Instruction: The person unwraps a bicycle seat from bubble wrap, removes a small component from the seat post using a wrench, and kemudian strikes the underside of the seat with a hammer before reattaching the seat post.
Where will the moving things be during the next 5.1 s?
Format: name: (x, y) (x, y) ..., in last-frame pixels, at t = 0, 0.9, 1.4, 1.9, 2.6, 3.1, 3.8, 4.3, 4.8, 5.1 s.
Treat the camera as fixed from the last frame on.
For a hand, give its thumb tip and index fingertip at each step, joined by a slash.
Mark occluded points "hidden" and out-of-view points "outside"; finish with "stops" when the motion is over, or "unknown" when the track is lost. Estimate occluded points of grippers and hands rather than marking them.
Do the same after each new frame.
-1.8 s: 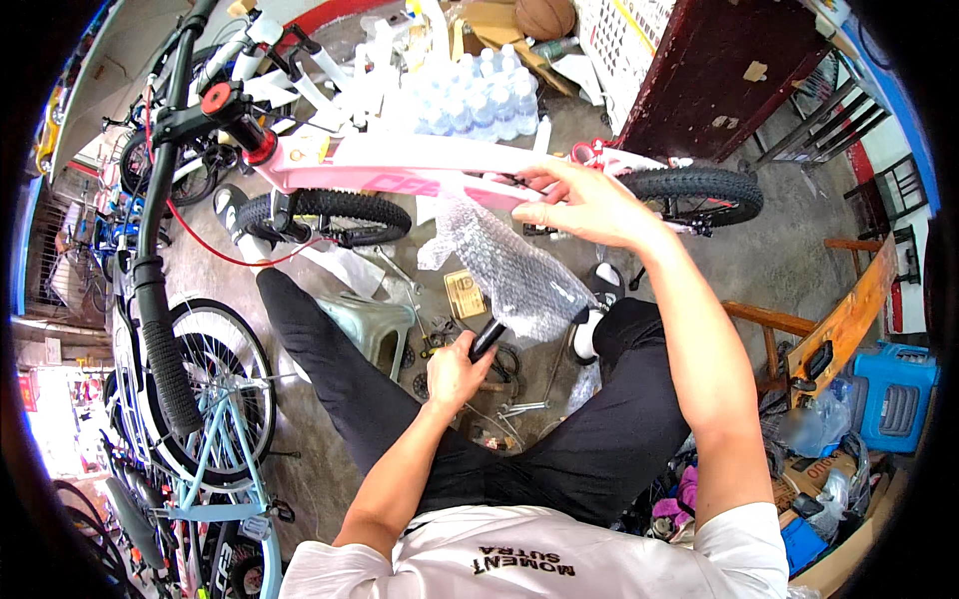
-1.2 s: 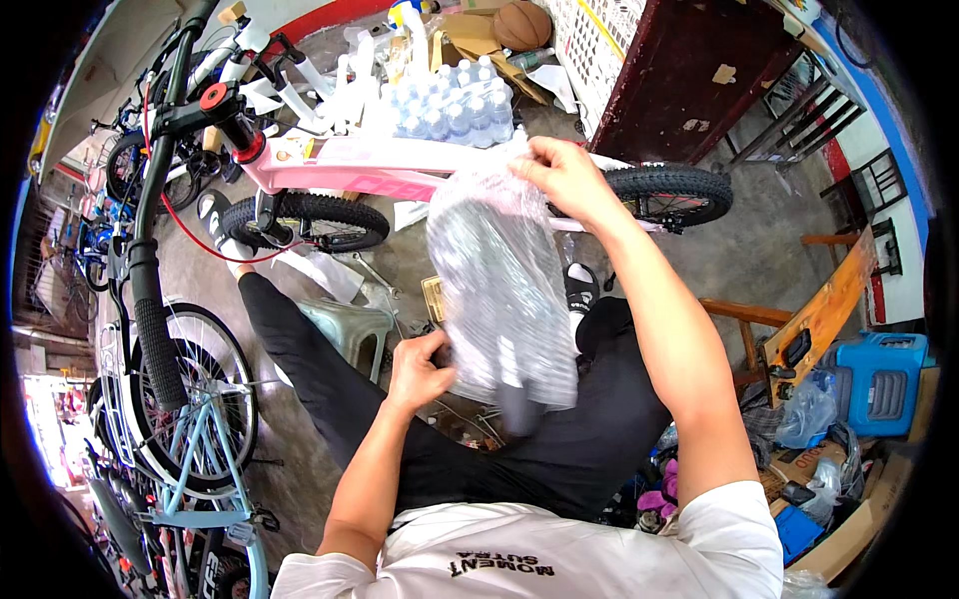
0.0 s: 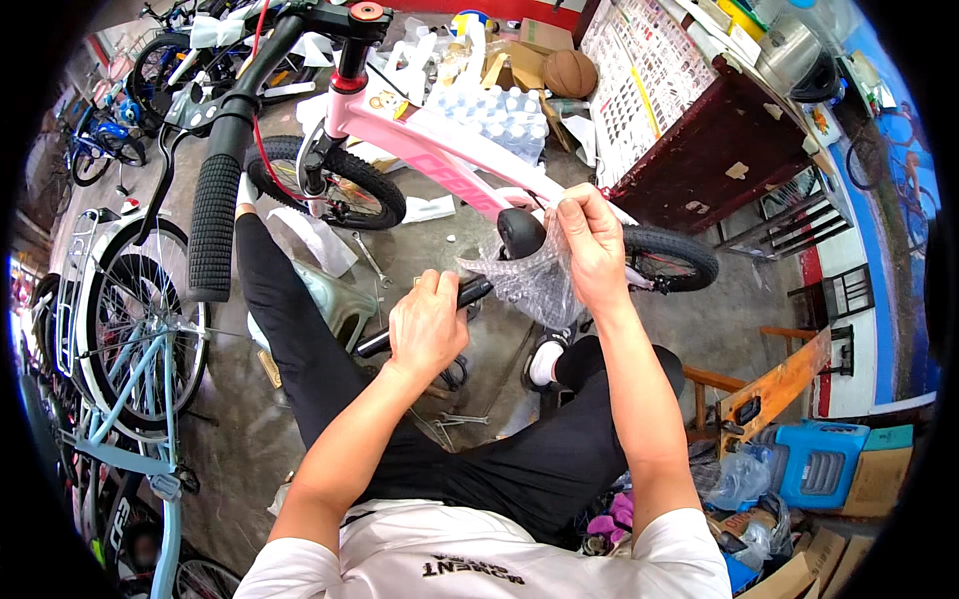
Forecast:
black bicycle seat with seat post: (521, 247) (570, 196) (576, 240) (557, 196) (564, 209) (573, 223) (608, 212) (601, 212) (577, 211) (561, 182)
bubble wrap bag: (539, 282) (601, 284) (595, 279) (574, 277) (556, 253) (582, 290) (608, 303) (604, 304) (599, 290) (587, 266)
left hand: (463, 310)/(455, 288) (575, 173)/(557, 139) (591, 195)/(554, 198) (567, 162)/(548, 164) (564, 163)/(546, 167) (600, 178)/(584, 172) (614, 306)/(609, 228) (557, 307)/(541, 281) (496, 252)/(485, 236) (505, 240)/(488, 228)
right hand: (559, 205)/(552, 218) (607, 224)/(624, 253) (587, 202)/(593, 222) (546, 222)/(580, 231) (550, 246)/(584, 254) (569, 241)/(590, 202) (596, 222)/(599, 207) (590, 223)/(600, 205) (615, 209)/(600, 201) (604, 250)/(635, 259)

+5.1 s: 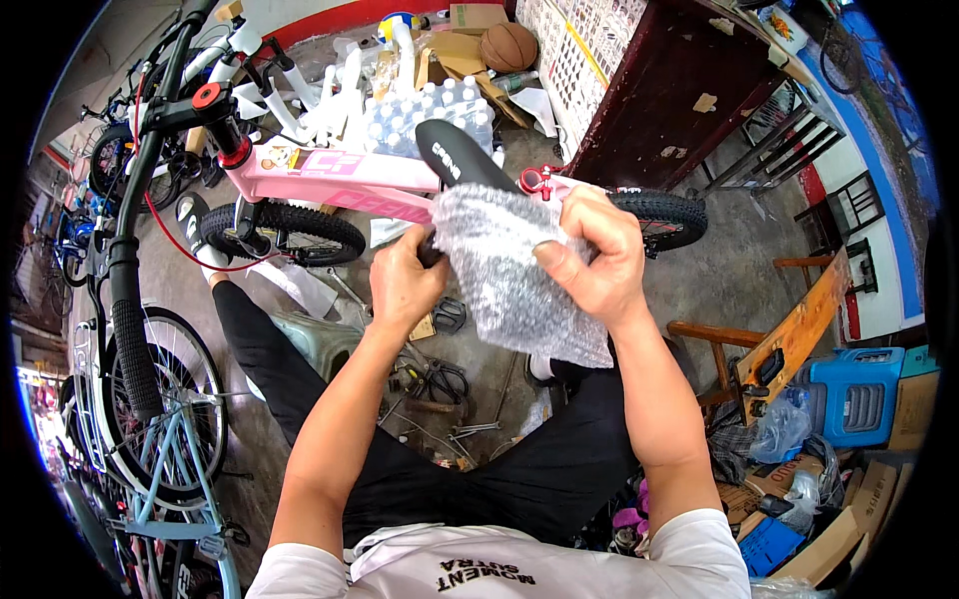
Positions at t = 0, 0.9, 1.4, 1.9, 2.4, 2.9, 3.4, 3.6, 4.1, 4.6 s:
black bicycle seat with seat post: (482, 180) (504, 234) (486, 231) (478, 147) (534, 118) (555, 129) (595, 142) (615, 140) (601, 120) (578, 101)
bubble wrap bag: (517, 277) (494, 304) (583, 289) (500, 260) (505, 252) (525, 268) (533, 312) (513, 315) (473, 234) (513, 300)
left hand: (451, 253)/(431, 245) (466, 229)/(465, 232) (460, 222)/(459, 225) (447, 209)/(453, 191) (482, 216)/(494, 194) (509, 187)/(479, 159) (514, 234)/(495, 239) (497, 251)/(484, 247) (532, 256)/(520, 241) (516, 242)/(496, 247)
right hand: (530, 255)/(578, 252) (508, 368)/(542, 362) (493, 380)/(538, 380) (549, 222)/(555, 199) (505, 148)/(485, 138) (532, 146)/(526, 143) (594, 127)/(556, 121) (604, 133)/(570, 123) (574, 145)/(553, 135) (515, 170)/(516, 161)

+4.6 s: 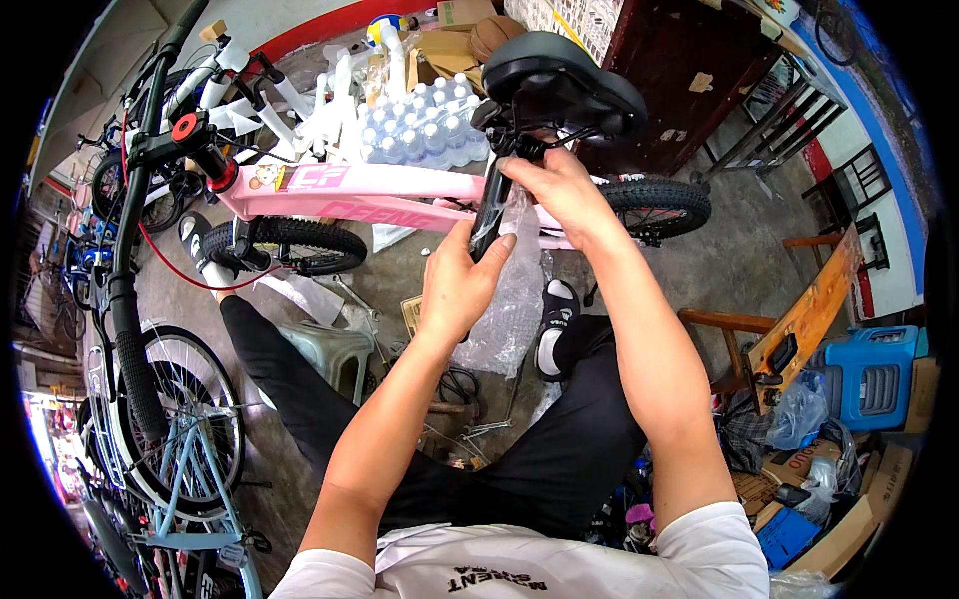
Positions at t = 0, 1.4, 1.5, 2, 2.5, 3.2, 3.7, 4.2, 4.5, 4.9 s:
black bicycle seat with seat post: (557, 90) (509, 71) (546, 69) (694, 87) (659, 88) (597, 240) (598, 235) (653, 81) (641, 69) (575, 71)
bubble wrap bag: (506, 299) (505, 310) (505, 327) (377, 167) (354, 107) hidden hidden hidden hidden hidden
metal open-end wrench: hidden hidden hidden hidden hidden hidden hidden (417, 359) (388, 314) (402, 209)
left hand: (506, 241)/(487, 247) (501, 239)/(495, 243) (517, 295)/(508, 274) (415, 53)/(407, 49) (361, 56)/(369, 32) (424, 393)/(414, 386) (446, 381)/(433, 370) (439, 378)/(430, 373) (371, 326)/(368, 325) (406, 233)/(430, 244)
right hand: (497, 168)/(500, 158) (494, 158)/(482, 182) (508, 135)/(496, 161) (611, 111)/(608, 126) (591, 123)/(599, 140) (623, 85)/(603, 123) (625, 90)/(599, 125) (646, 111)/(586, 132) (618, 109)/(555, 122) (580, 116)/(510, 139)

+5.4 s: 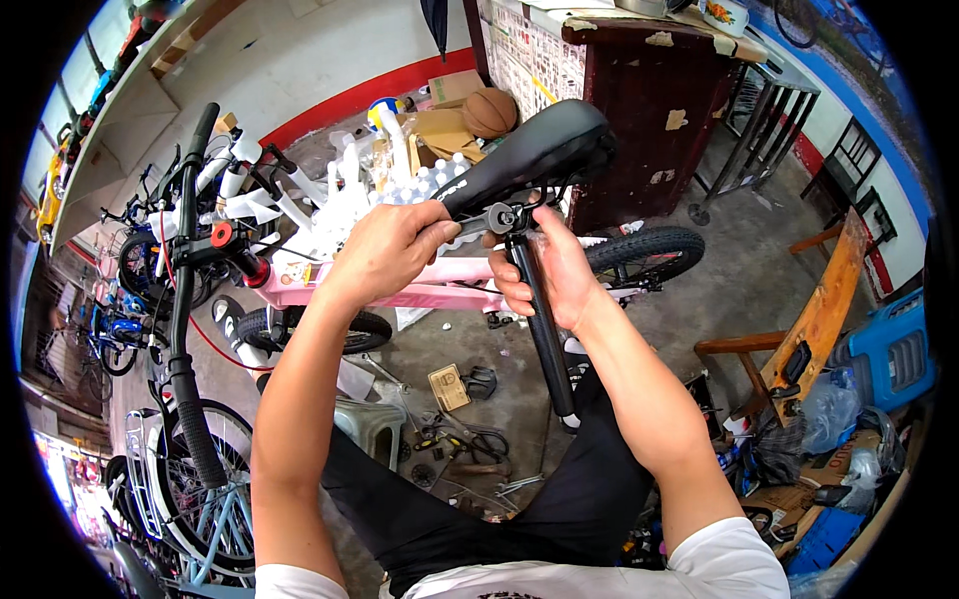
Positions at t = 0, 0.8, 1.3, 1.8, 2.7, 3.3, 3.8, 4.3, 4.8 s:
black bicycle seat with seat post: (536, 157) (520, 164) (527, 161) (532, 153) (521, 152) (501, 162) (523, 137) (557, 127) (556, 134)
metal open-end wrench: (468, 228) (463, 244) (481, 252) (444, 260) (467, 209) (456, 245) (516, 268) (457, 192) (488, 176)
left hand: (451, 228)/(439, 236) (469, 253)/(448, 256) (490, 254)/(488, 272) (444, 270)/(436, 274) (459, 204)/(423, 195) (448, 245)/(447, 267) (501, 259)/(525, 266) (442, 202)/(427, 202) (472, 164)/(456, 149)
right hand: (540, 201)/(487, 246) (523, 217)/(499, 262) (528, 203)/(505, 272) (547, 189)/(499, 238) (539, 189)/(491, 256) (513, 210)/(498, 271) (518, 181)/(505, 218) (558, 170)/(517, 206) (553, 179)/(511, 222)

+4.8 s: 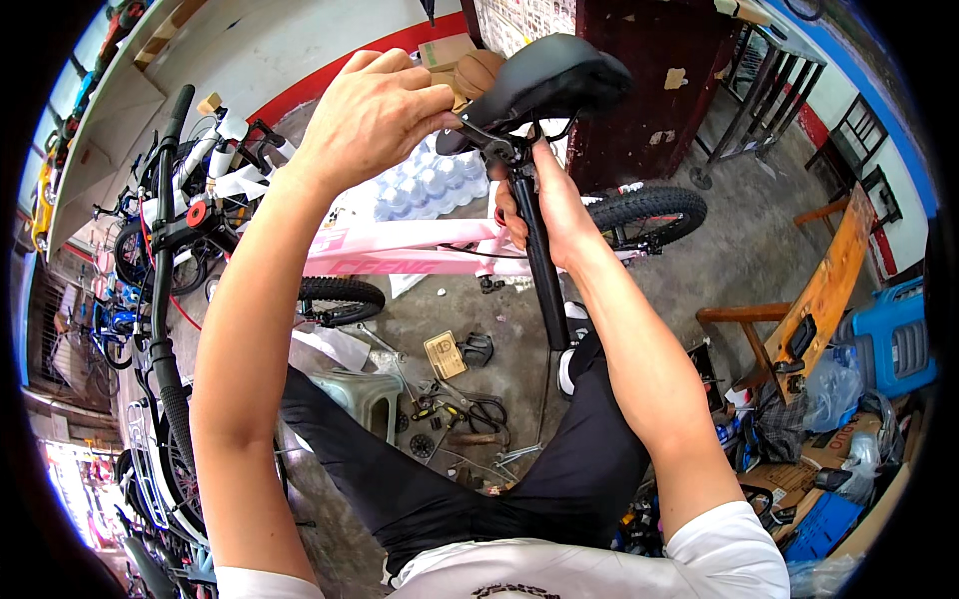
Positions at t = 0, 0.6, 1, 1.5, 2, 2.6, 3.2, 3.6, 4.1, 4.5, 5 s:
black bicycle seat with seat post: (542, 87) (552, 80) (553, 83) (521, 103) (538, 98) (530, 96) (529, 89) (540, 88) (472, 103) (492, 115) (506, 114)
metal open-end wrench: (468, 132) (493, 185) (481, 218) (463, 177) (463, 180) (454, 158) (498, 230) (490, 231) (453, 288) (465, 286) (472, 243)
left hand: (450, 120)/(432, 106) (478, 187)/(490, 215) (486, 229)/(509, 246) (484, 179)/(476, 166) (459, 188)/(448, 184) (444, 157)/(428, 144) (483, 210)/(512, 226) (484, 239)/(509, 245) (449, 286)/(462, 289) (457, 289)/(470, 293) (469, 255)/(475, 257)
right hand: (540, 134)/(496, 181) (543, 124)/(506, 178) (542, 121)/(510, 174) (539, 144)/(496, 192) (540, 137)/(498, 189) (530, 138)/(493, 199) (519, 135)/(501, 191) (540, 127)/(514, 174) (510, 149)/(514, 170) (512, 147)/(522, 151) (522, 139)/(520, 141)

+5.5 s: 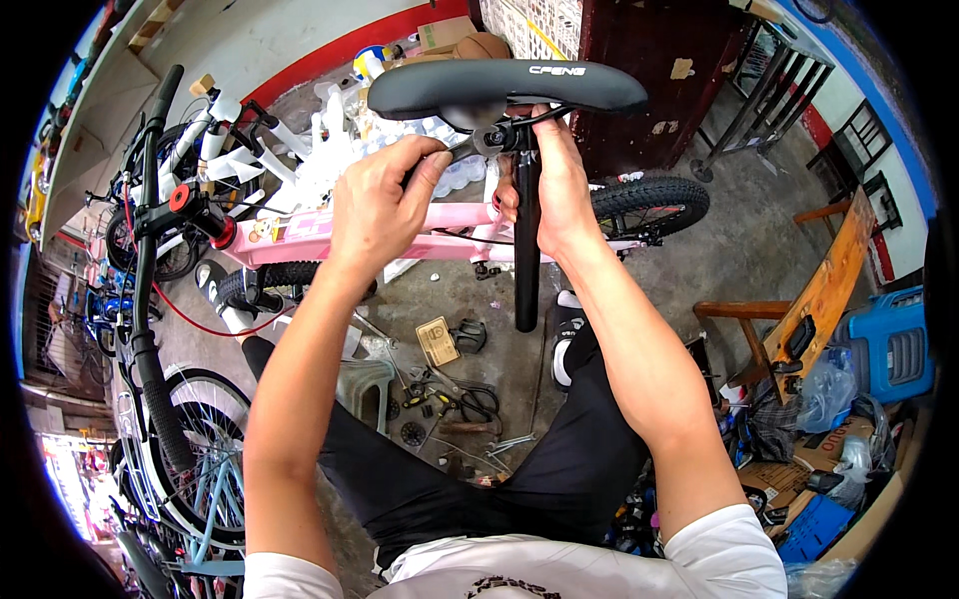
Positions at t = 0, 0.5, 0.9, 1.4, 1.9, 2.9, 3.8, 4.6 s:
black bicycle seat with seat post: (506, 87) (509, 91) (507, 96) (639, 112) (583, 231) (425, 153) (415, 147) (458, 142)
metal open-end wrench: (453, 153) (484, 182) (520, 207) (469, 381) (460, 393) hidden hidden hidden
left hand: (437, 159)/(431, 156) (473, 186)/(498, 194) (490, 188)/(519, 182) (466, 389)/(476, 395) (451, 405)/(449, 404) (423, 188)/(431, 166) (400, 168)/(445, 170) (444, 145)/(468, 164)
right hand: (542, 107)/(518, 123) (532, 112)/(514, 117) (516, 129)/(507, 145) (620, 99)/(573, 138) (625, 97)/(583, 149) (492, 153)/(462, 208) (469, 174)/(450, 193) (512, 136)/(498, 180)

